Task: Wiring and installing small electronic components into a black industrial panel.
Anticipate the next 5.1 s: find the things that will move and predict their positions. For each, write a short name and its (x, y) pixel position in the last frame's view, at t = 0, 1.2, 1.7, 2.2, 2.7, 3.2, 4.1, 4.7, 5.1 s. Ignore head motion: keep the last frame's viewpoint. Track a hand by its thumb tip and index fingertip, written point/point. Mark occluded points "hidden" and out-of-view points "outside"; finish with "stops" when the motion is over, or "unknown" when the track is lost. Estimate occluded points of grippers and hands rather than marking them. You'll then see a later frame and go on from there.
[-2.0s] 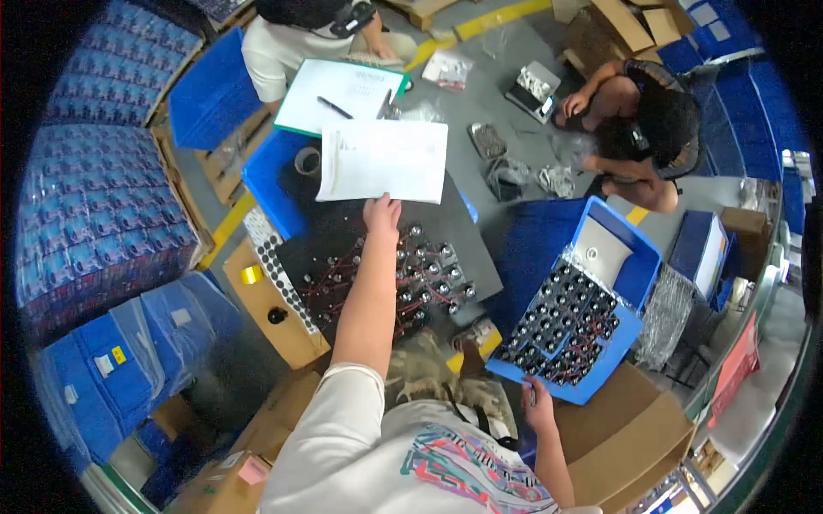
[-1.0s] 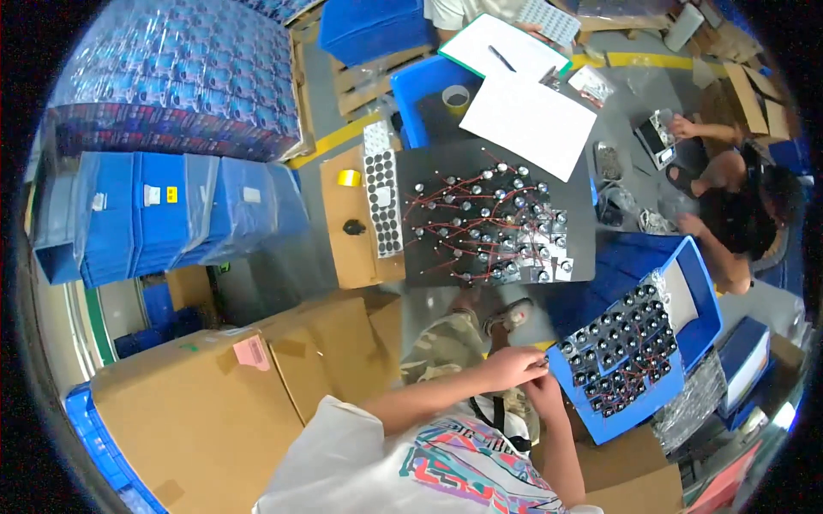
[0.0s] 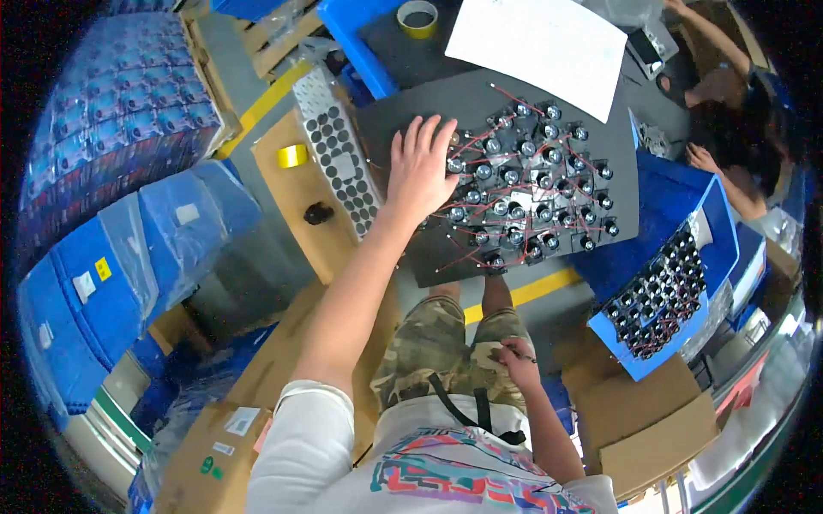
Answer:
black pen: (518, 356) (533, 348) (518, 321) (551, 331) (548, 334) (540, 334) (530, 333) stops
left hand: (457, 174)/(454, 123) (441, 227)/(423, 195) (522, 328)/(517, 322) (545, 337)/(550, 321) (445, 243)/(443, 233) (389, 157)/(385, 144) (392, 176)/(397, 162) (433, 248)/(438, 227) (455, 215)/(442, 183)
right hand: (504, 350)/(504, 346) (514, 343)/(512, 339) (515, 343)/(517, 333) (544, 328)/(544, 314) (536, 332)/(538, 327) (528, 332)/(531, 331) (519, 329)/(520, 327) stops

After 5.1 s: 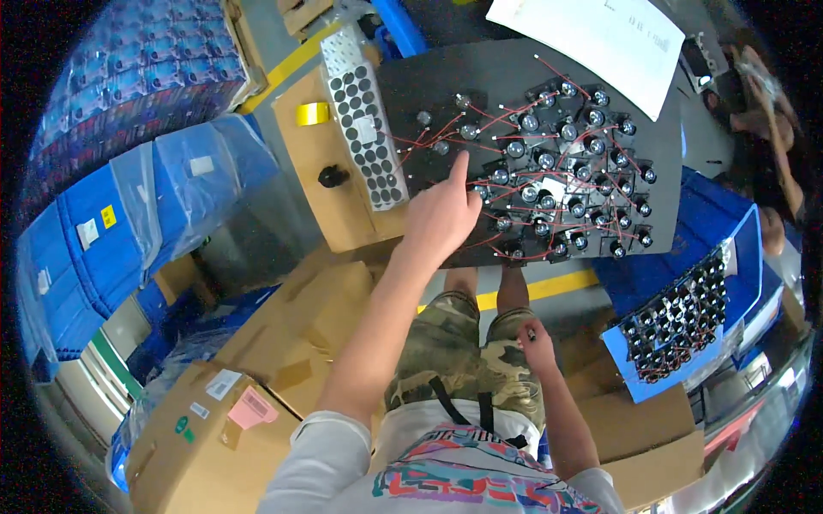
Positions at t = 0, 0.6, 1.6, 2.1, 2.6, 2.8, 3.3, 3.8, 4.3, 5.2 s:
black pen: (531, 333) (530, 332) (536, 335) (540, 334) (542, 335) (543, 334) (541, 334) (541, 333) (540, 332) (548, 325)
left hand: (472, 195)/(461, 158) (475, 132)/(468, 107) (463, 182)/(472, 166) (458, 224)/(465, 205) (503, 185)/(521, 160) (502, 185)/(525, 160) (488, 186)/(494, 175) (481, 193)/(486, 184) (502, 181)/(511, 158) (517, 175)/(524, 146)
right hand: (518, 330)/(522, 327) (520, 329)/(524, 326) (527, 329)/(527, 328) (530, 327)/(531, 327) (530, 331)/(533, 327) (532, 329)/(533, 326) (532, 328)/(532, 328) (532, 327)/(533, 326) (528, 327)/(532, 323) (536, 317)/(537, 315)

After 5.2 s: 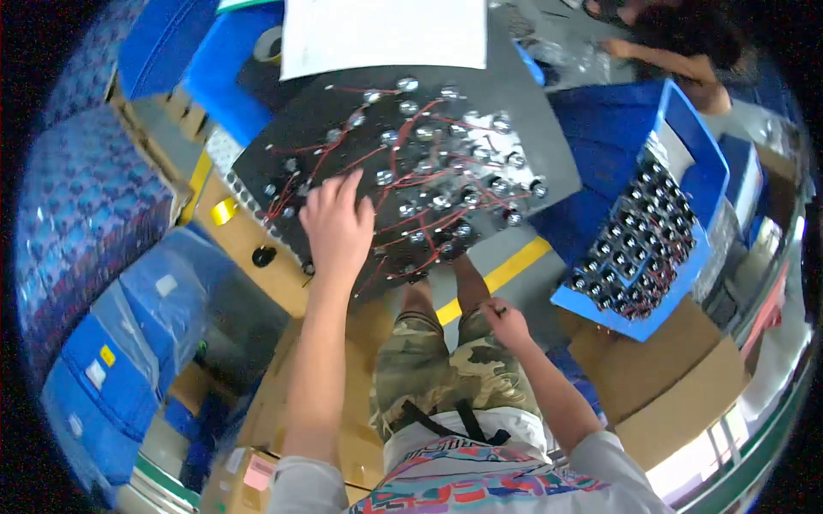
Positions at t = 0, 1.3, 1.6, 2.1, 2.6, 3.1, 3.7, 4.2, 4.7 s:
black pen: (500, 310) (485, 321) (522, 342) (542, 329) (541, 335) (533, 333) (602, 312) stops
left hand: (366, 201)/(358, 173) (548, 231)/(543, 212) (571, 238)/(556, 214) (577, 207)/(558, 183) (609, 184)/(586, 160) (614, 205)/(598, 164) (603, 210)/(587, 172) (617, 272)/(615, 271) (622, 281)/(609, 294)
right hand: (483, 307)/(487, 304) (477, 331)/(471, 328) (522, 337)/(517, 337) (538, 329)/(529, 331) (533, 328)/(529, 324) (526, 328)/(521, 324) (600, 320)/(594, 309) (597, 315)/(587, 317) (603, 313)/(591, 313)

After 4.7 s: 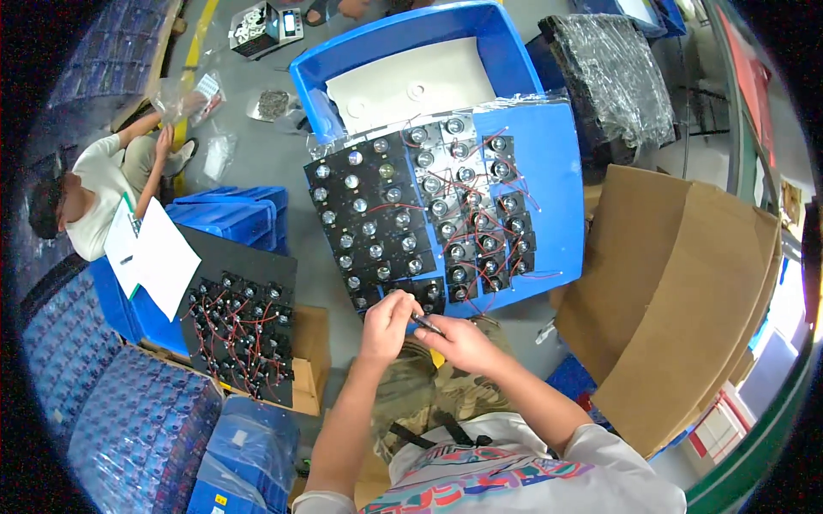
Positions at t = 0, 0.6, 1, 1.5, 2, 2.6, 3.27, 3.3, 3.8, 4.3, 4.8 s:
black pen: (428, 326) (445, 315) (508, 275) (482, 286) (590, 205) (590, 204) (585, 250) (585, 253) (565, 314) (560, 322) (584, 255)
blue board with black components: (447, 213) (447, 213) (447, 213) (447, 213) (457, 216) (450, 216) (443, 253) (442, 255) (433, 293) (432, 297) (445, 239)
left hand: (408, 295)/(415, 311) (413, 286)/(424, 298) (340, 278)/(361, 279) (352, 277)/(369, 273) (330, 266)/(332, 259) (327, 262)/(329, 251) (308, 303)/(313, 291) (306, 305)/(312, 293) (299, 308)/(303, 293) (295, 309)/(302, 295) (302, 276)/(305, 262)
right hand: (418, 334)/(424, 333) (438, 324)/(441, 322) (487, 280)/(479, 280) (471, 294)/(463, 292) (576, 213)/(580, 202) (580, 208)/(579, 199) (570, 253)/(570, 242) (569, 257)/(569, 245) (551, 313)/(554, 302) (548, 321)/(551, 309) (573, 256)/(575, 244)

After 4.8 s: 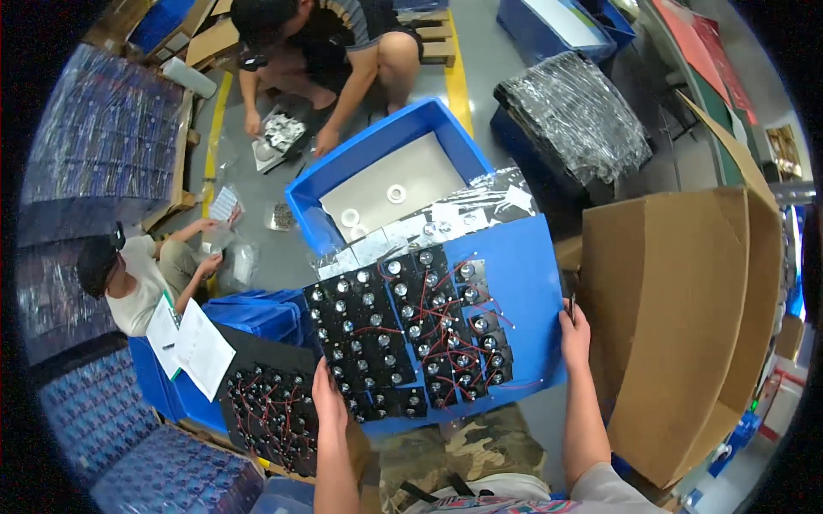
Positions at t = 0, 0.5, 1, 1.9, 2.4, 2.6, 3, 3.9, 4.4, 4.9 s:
black pen: (572, 308) (567, 279) (577, 292) (393, 452) (332, 493) (325, 487) (332, 470) (321, 457) (309, 471) (313, 481)
left hand: (321, 367)/(323, 356) (339, 364)/(341, 352) (346, 371)/(342, 360) (321, 489)/(324, 482) (336, 500)/(336, 489) (329, 497)/(329, 485) (333, 483)/(335, 470) (317, 472)/(323, 463) (300, 483)/(302, 476) (294, 486)/(293, 481)
right hand: (561, 313)/(563, 301) (560, 285)/(561, 272) (566, 303)/(571, 286) (393, 462)/(401, 458) (320, 484)/(332, 487) (313, 475)/(326, 479) (326, 449)/(336, 453) (315, 442)/(325, 449) (316, 460)/(317, 456) (334, 478)/(339, 470)

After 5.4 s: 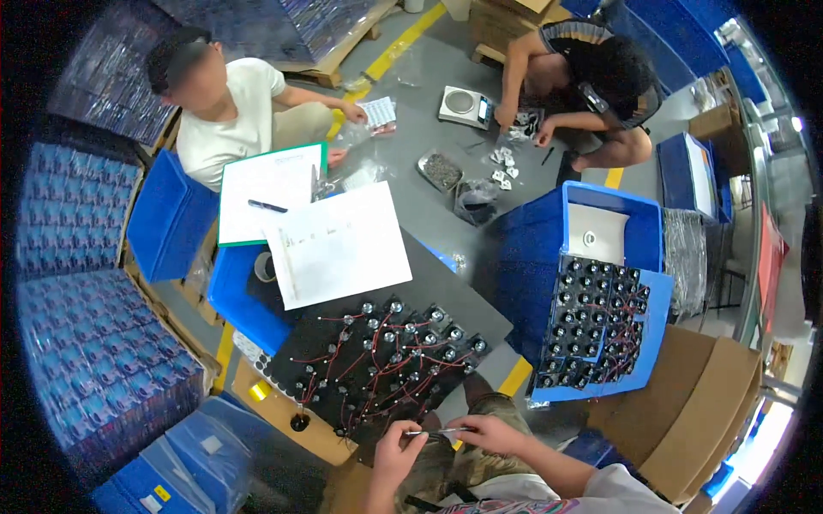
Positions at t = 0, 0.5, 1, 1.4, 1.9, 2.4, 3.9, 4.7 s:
black pen: (435, 432) (439, 431) (416, 441) (413, 445) (431, 438) (451, 422) (439, 463) hidden
left hand: (425, 434)/(417, 427) (426, 433)/(422, 426) (405, 442)/(396, 433) (396, 445)/(390, 442) (415, 438)/(407, 433) (434, 428)/(427, 423) (428, 465)/(433, 462) (413, 479)/(412, 474)
right hand: (456, 436)/(449, 427) (459, 433)/(454, 425) (443, 441)/(440, 437) (436, 451)/(431, 442) (452, 444)/(446, 436) (475, 426)/(467, 414) (455, 471)/(456, 462) (457, 446)/(459, 437)

